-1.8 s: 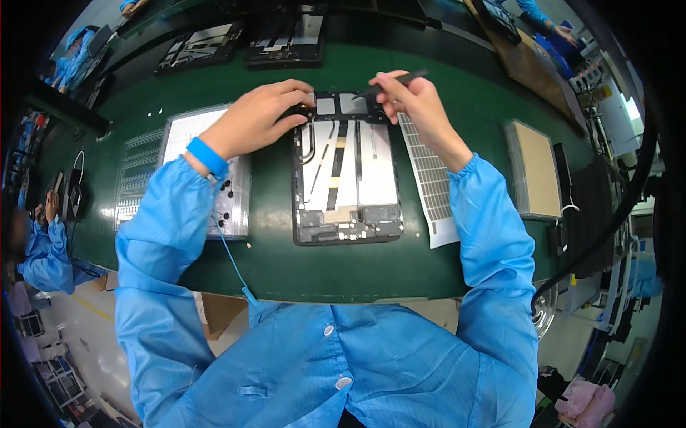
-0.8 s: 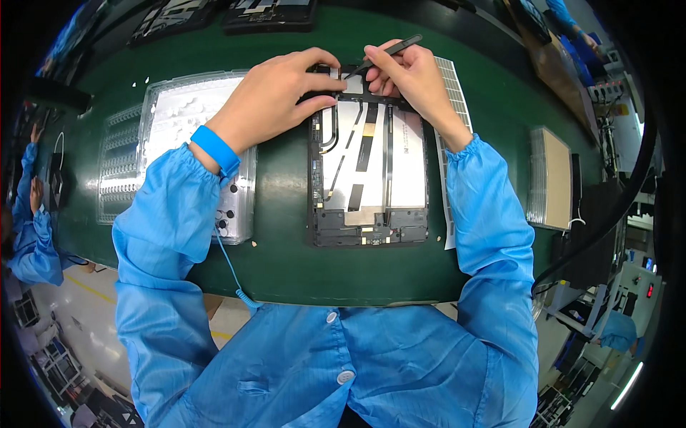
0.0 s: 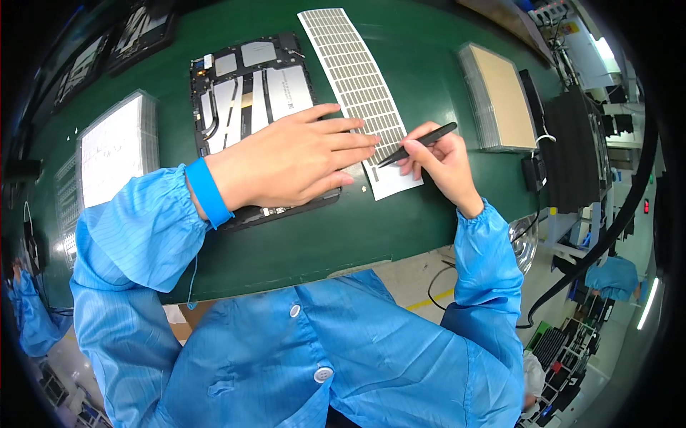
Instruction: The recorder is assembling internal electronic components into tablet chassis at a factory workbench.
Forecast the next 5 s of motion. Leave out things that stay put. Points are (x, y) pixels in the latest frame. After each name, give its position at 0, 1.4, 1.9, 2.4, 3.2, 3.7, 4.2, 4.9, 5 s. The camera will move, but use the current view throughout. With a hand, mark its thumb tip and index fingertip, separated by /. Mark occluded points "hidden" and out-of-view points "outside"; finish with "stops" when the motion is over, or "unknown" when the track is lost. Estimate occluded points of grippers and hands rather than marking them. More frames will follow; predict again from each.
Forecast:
black tweezers: (418, 144) (311, 20) (330, 7) (302, 14) (121, 188) (112, 183) (90, 157) (108, 124) (107, 127)
small coin motor with wires: hidden hidden hidden hidden hidden (136, 220) (100, 203) (105, 184) (106, 180)
small gray adhesive strip: (375, 173) (278, 52) hidden hidden hidden hidden hidden hidden hidden
left hand: (343, 177)/(369, 148) (244, 79)/(264, 51) (245, 82)/(269, 49) (104, 240)/(98, 224) (128, 241)/(115, 218) (122, 237)/(110, 223) (109, 210)/(106, 193) (112, 193)/(101, 189) (113, 191)/(104, 186)
right hand: (408, 143)/(406, 141) (298, 15)/(300, 29) (309, 4)/(307, 12) (290, 24)/(281, 23) (148, 215)/(126, 215) (137, 210)/(116, 207) (94, 197)/(84, 171) (94, 173)/(96, 150) (96, 170)/(97, 150)

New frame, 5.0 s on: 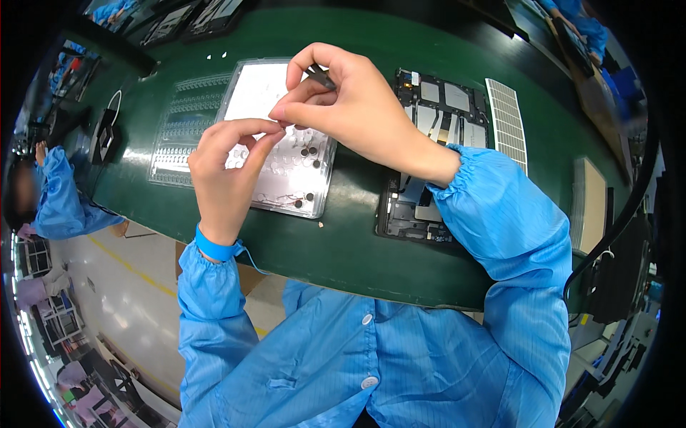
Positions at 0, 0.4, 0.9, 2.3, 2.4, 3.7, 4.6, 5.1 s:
black tweezers: (322, 77) (327, 76) (383, 49) (493, 105) (491, 107) (504, 149) outside hidden
open tablet chassis: (434, 155) (434, 155) (434, 155) (434, 155) (434, 155) (444, 160) (384, 17) (332, 5)
small coin motor with wires: (283, 124) (296, 123) (335, 87) (468, 114) (467, 115) hidden hidden hidden
left hand: (277, 137)/(272, 127) (284, 133)/(285, 123) (261, 122)/(266, 109) (465, 118)/(457, 112) (463, 118)/(457, 112) (429, 175)/(423, 117) (435, 271)/(441, 271) (442, 275)/(450, 276)
right hand: (285, 108)/(293, 89) (293, 105)/(302, 90) (346, 60)/(359, 53) (474, 111)/(481, 91) (471, 116)/(479, 92) (482, 154)/(495, 143) (426, 12)/(442, 4) unknown

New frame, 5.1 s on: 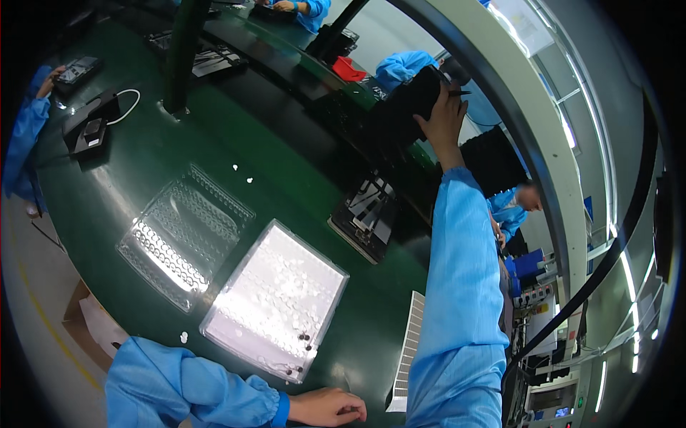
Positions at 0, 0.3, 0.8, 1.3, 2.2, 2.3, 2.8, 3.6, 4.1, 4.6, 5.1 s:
black tweezers: (457, 93) (465, 98) (480, 108) (475, 195) (425, 357) (423, 361) (416, 366) (434, 372) (434, 370) (440, 372) (450, 373)
white sheet of adhesive strips: (409, 348) (409, 348) (409, 348) (407, 348) (402, 349) (405, 351) (407, 350) (424, 351) (422, 348) stops
open tablet chassis: hidden hidden hidden (450, 331) (306, 323) (307, 322) (384, 369) stops
stack of open tablet chassis: (413, 98) (418, 98) (432, 107) (425, 352) (298, 326) (299, 325) (372, 370) stops
left hand: (359, 417)/(362, 417) (362, 417)/(365, 417) (359, 416)/(361, 418) (356, 347)/(372, 348) (279, 341)/(280, 330) (283, 344)/(278, 326) (391, 418)/(394, 411) (420, 369)/(427, 365) (418, 371)/(426, 367) (417, 371)/(431, 367) (420, 367)/(429, 359)
right hand: (423, 116)/(446, 82) (436, 119)/(455, 82) (446, 133)/(466, 106) (484, 404)/(499, 400) (414, 358)/(423, 342) (408, 369)/(420, 350) (396, 386)/(412, 367) (423, 376)/(430, 370) (420, 375)/(431, 369) (426, 375)/(435, 372) (439, 371)/(449, 367)

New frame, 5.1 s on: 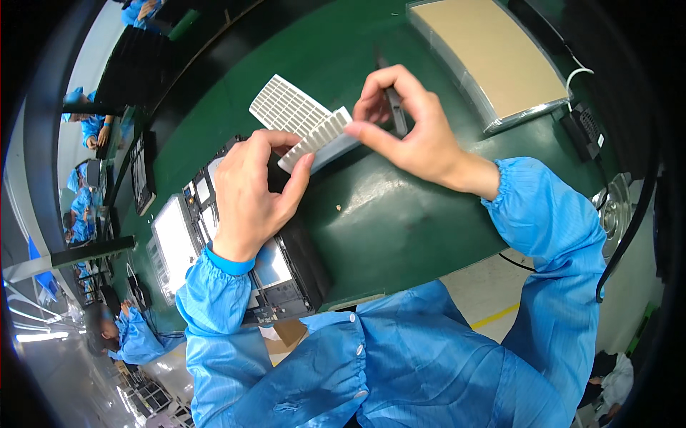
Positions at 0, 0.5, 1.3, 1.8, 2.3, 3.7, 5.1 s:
black tweezers: (392, 98) (396, 115) (397, 126) (407, 98) (207, 132) (406, 124) (251, 103)
white sheet of adhesive strips: (303, 126) (320, 141) stops
small gray adhesive strip: hidden hidden (374, 173) (386, 125) hidden hidden hidden
left hand: (307, 159)/(292, 143) (349, 227)/(366, 180) (354, 221)/(374, 188) (295, 221)/(306, 194) (211, 200)/(195, 183) (362, 230)/(368, 196) (222, 174)/(217, 154)
right hand: (350, 126)/(368, 96) (382, 129)/(371, 115) (380, 139)/(384, 144) (402, 81)/(397, 96) (192, 140)/(211, 143) (393, 121)/(395, 125) (232, 105)/(249, 110)

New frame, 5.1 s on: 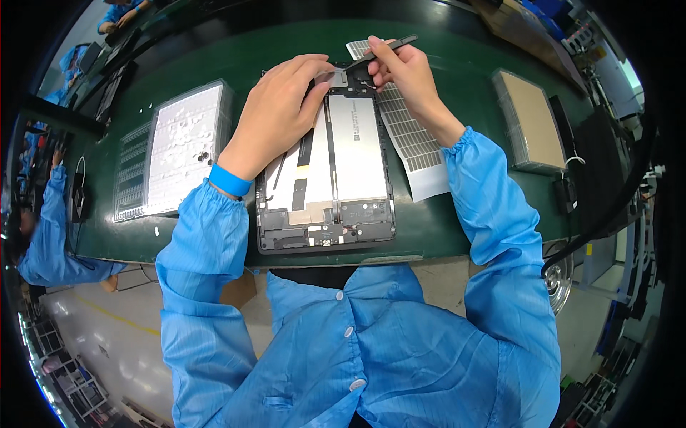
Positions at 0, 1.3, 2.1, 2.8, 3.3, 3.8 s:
black tweezers: (379, 52) (211, 127) (186, 114) (185, 120) (183, 113) (175, 110)
small coin motor with wires: hidden (224, 151) (193, 153) (187, 151) (189, 141) hidden
left hand: (326, 83)/(330, 66) (238, 202)/(236, 216) (185, 154)/(183, 152) (189, 156)/(181, 155) (183, 165)/(178, 164) (173, 147)/(166, 135)
right hand: (371, 42)/(365, 56) (230, 133)/(210, 145) (198, 137)/(181, 130) (193, 143)/(173, 138) (206, 128)/(188, 128) (189, 131)/(174, 126)

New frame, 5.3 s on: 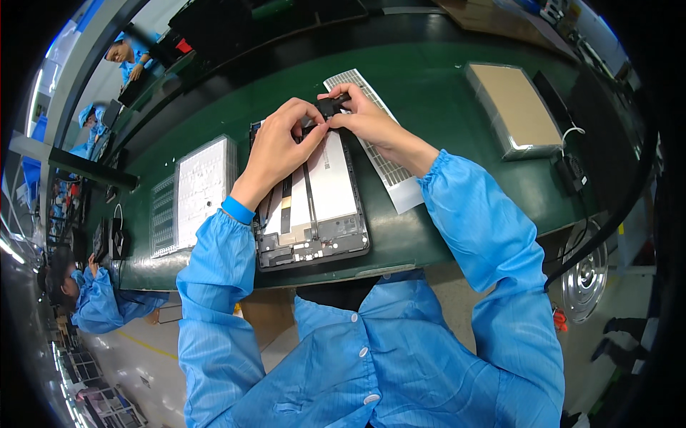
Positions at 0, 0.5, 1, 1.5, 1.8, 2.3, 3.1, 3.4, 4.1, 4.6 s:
black tweezers: (339, 101) (347, 110) hidden hidden hidden (460, 143) (456, 132) (451, 126) (304, 119) (325, 85)
open tablet chassis: (311, 187) (311, 187) (285, 181) (265, 74) (229, 99) stops
stack of open tablet chassis: (311, 195) (311, 195) (311, 195) (311, 195) (311, 195) (311, 195) (311, 195) (320, 194) (327, 202) (327, 202)
small gray adhesive strip: hidden hidden hidden hidden hidden hidden (429, 152) (423, 138) (286, 155) hidden
left hand: (324, 129)/(317, 125) (323, 123)/(315, 121) (275, 169)/(254, 130) (307, 166)/(280, 143) (298, 177)/(279, 151) (413, 219)/(420, 190) (388, 188)/(404, 157) (277, 141)/(288, 125) (265, 167)/(268, 153) (273, 173)/(283, 159)
right hand: (326, 122)/(327, 97) (337, 126)/(340, 105) (352, 148)/(366, 125) (294, 43)/(304, 31) (296, 43)/(298, 44) (450, 137)/(445, 138) (451, 123)/(447, 132) (452, 115)/(440, 121) (292, 112)/(301, 126) (309, 89)/(311, 99)

